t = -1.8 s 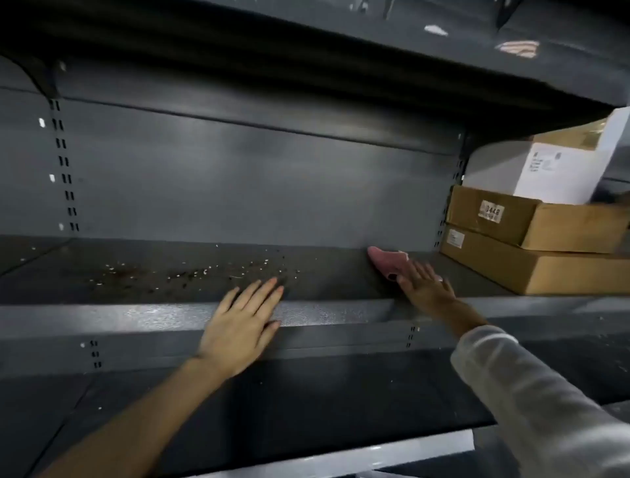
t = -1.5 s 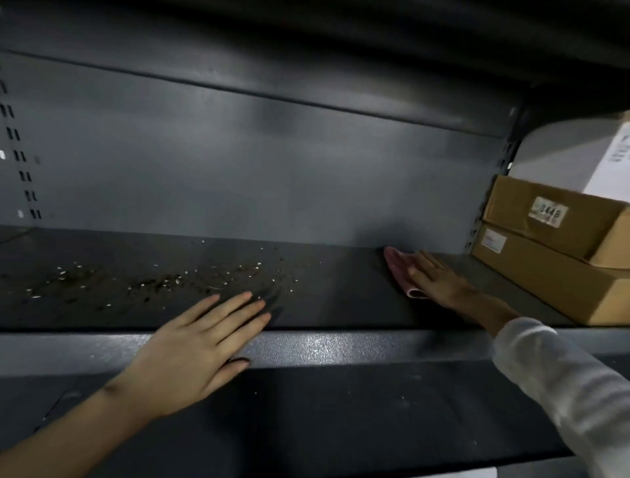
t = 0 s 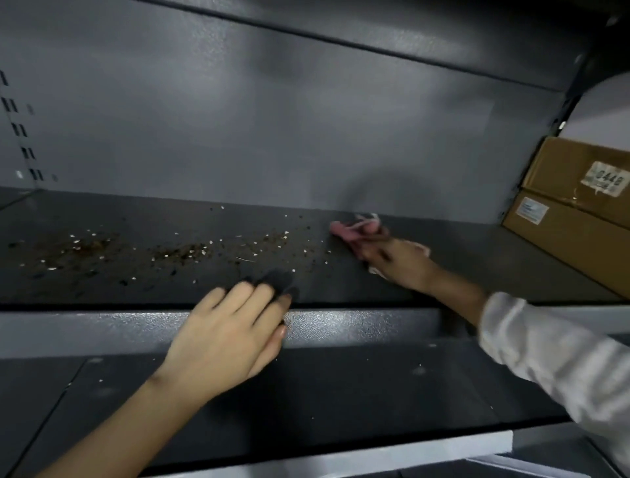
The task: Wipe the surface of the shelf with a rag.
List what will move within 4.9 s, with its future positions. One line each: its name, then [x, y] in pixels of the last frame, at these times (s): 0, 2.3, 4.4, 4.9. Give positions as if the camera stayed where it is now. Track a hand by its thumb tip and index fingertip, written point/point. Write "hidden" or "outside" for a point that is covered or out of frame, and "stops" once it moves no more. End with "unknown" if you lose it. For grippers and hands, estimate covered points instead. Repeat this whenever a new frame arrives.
pink rag: [358, 235] [295, 201] [354, 222] [184, 196]
left hand: [280, 319]/[275, 293] [92, 295]/[85, 314] outside/[5, 319] unknown
right hand: [360, 249]/[348, 243] [292, 220]/[288, 219] [347, 234]/[349, 216] [203, 207]/[190, 200]

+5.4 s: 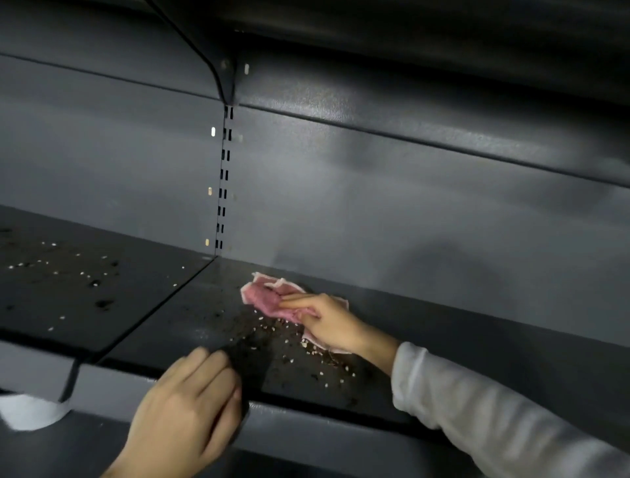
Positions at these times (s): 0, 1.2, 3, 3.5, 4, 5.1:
pink rag: [276, 298] [425, 358] [293, 305] [210, 288] [145, 275] [135, 239]
soil debris with white specks: [295, 345] [166, 348] [166, 348] [98, 303] [54, 274] [55, 284]
left hand: [245, 369]/[232, 391] [94, 351]/[90, 369] [22, 316]/[18, 337] outside outside outside
right hand: [300, 313]/[276, 303] [386, 366]/[417, 349] [310, 313]/[273, 289] unknown

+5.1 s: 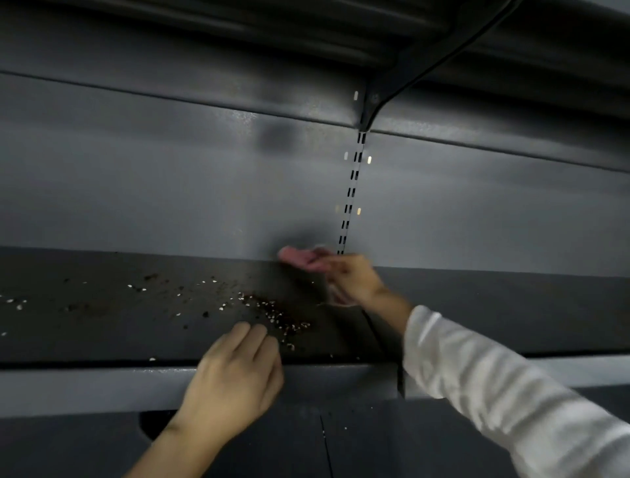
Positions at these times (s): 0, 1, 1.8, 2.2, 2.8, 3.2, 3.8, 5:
pink rag: [313, 262] [331, 261] [402, 288] [320, 297] [337, 298] [151, 284] [227, 257] [133, 269]
soil debris with white specks: [271, 312] [271, 312] [271, 312] [251, 315] [156, 314] [117, 310] [176, 313] [176, 313]
left hand: [274, 350]/[262, 369] [232, 343]/[219, 361] [169, 344]/[163, 361] [78, 356]/[84, 369] [3, 357]/[10, 372] [1, 354]/[10, 371] [8, 353]/[13, 371] outside
right hand: [328, 271]/[313, 266] [336, 261]/[331, 259] [400, 300]/[395, 288] [294, 314]/[304, 309] [311, 309]/[322, 304] [149, 309]/[152, 299] [205, 273]/[218, 262] [153, 283]/[145, 278]

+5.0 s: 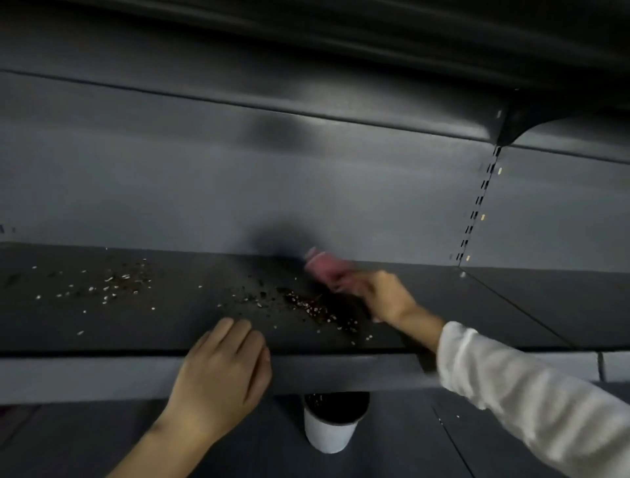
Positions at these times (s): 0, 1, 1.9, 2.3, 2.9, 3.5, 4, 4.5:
pink rag: [333, 272] [351, 285] [313, 264] [246, 256] [317, 272] [339, 296] [202, 285] [308, 281]
soil debris with white specks: [317, 310] [317, 310] [317, 310] [278, 317] [265, 316] [265, 316] [190, 313] [96, 307]
left hand: [261, 344]/[250, 360] [153, 345]/[147, 355] [114, 339]/[110, 358] [115, 340]/[110, 362] [115, 340]/[111, 359] [15, 342]/[16, 355] outside outside
right hand: [357, 284]/[341, 280] [334, 300]/[341, 288] [321, 266]/[315, 267] [251, 272]/[237, 262] [326, 287]/[316, 277] [344, 313]/[338, 294] [188, 299]/[197, 286] [291, 291]/[302, 287]

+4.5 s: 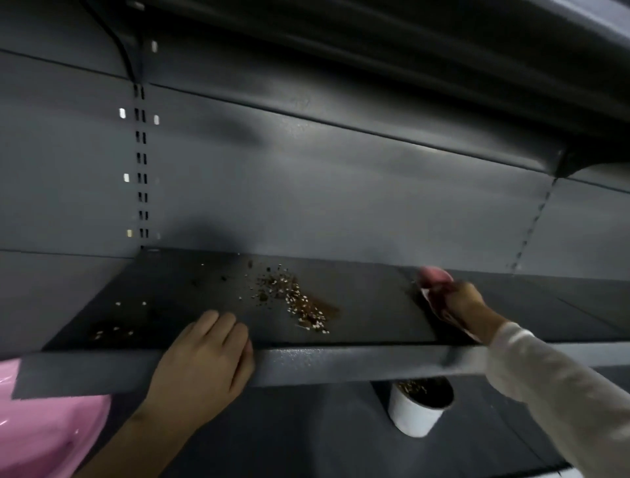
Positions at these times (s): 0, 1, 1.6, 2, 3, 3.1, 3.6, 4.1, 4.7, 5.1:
pink rag: [436, 286] [382, 267] [359, 250] [370, 274] [267, 284] [235, 283] [302, 261] [259, 246] [193, 276] [166, 266]
soil debris with white specks: [299, 304] [299, 304] [299, 304] [299, 304] [270, 312] [249, 314] [254, 330] stops
left hand: [243, 336]/[230, 353] [249, 327]/[233, 346] [244, 331]/[230, 349] [249, 346]/[239, 358] [123, 340]/[116, 357] [123, 338]/[116, 356] [125, 342]/[115, 357] [118, 339]/[120, 358] [130, 340]/[119, 358] [129, 342]/[120, 362]
right hand: [424, 294]/[425, 291] [389, 276]/[386, 271] [377, 254]/[371, 254] [372, 284]/[365, 276] [277, 295]/[260, 280] [252, 289]/[242, 282] [306, 271]/[302, 264] [278, 248]/[269, 244] [213, 263]/[198, 257] [195, 263]/[174, 260]

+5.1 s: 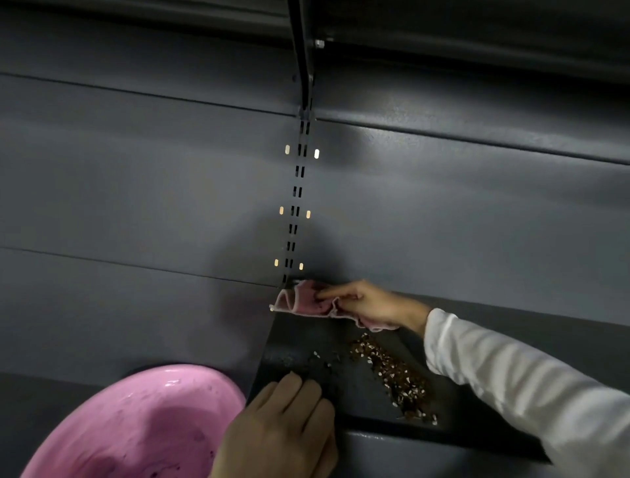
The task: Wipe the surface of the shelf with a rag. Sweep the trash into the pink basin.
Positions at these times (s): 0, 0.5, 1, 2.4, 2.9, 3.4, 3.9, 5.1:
pink rag: [313, 302] [385, 306] [380, 326] [338, 299] [363, 310] [394, 338] [320, 336] [321, 338]
soil debris with white specks: [394, 376] [394, 376] [394, 376] [394, 376] [394, 376] [394, 376] [358, 368] [337, 377]
left hand: [323, 410]/[312, 431] [327, 409]/[312, 416] [323, 409]/[308, 419] [326, 437]/[322, 445] [321, 429]/[316, 441] [322, 431]/[315, 440] [256, 429]/[269, 421] outside
right hand: [342, 301]/[320, 295] [404, 311]/[388, 297] [413, 325]/[389, 312] [359, 310]/[347, 297] [399, 316]/[374, 302] [422, 356]/[407, 340] [350, 354]/[333, 335] [344, 355]/[332, 330]

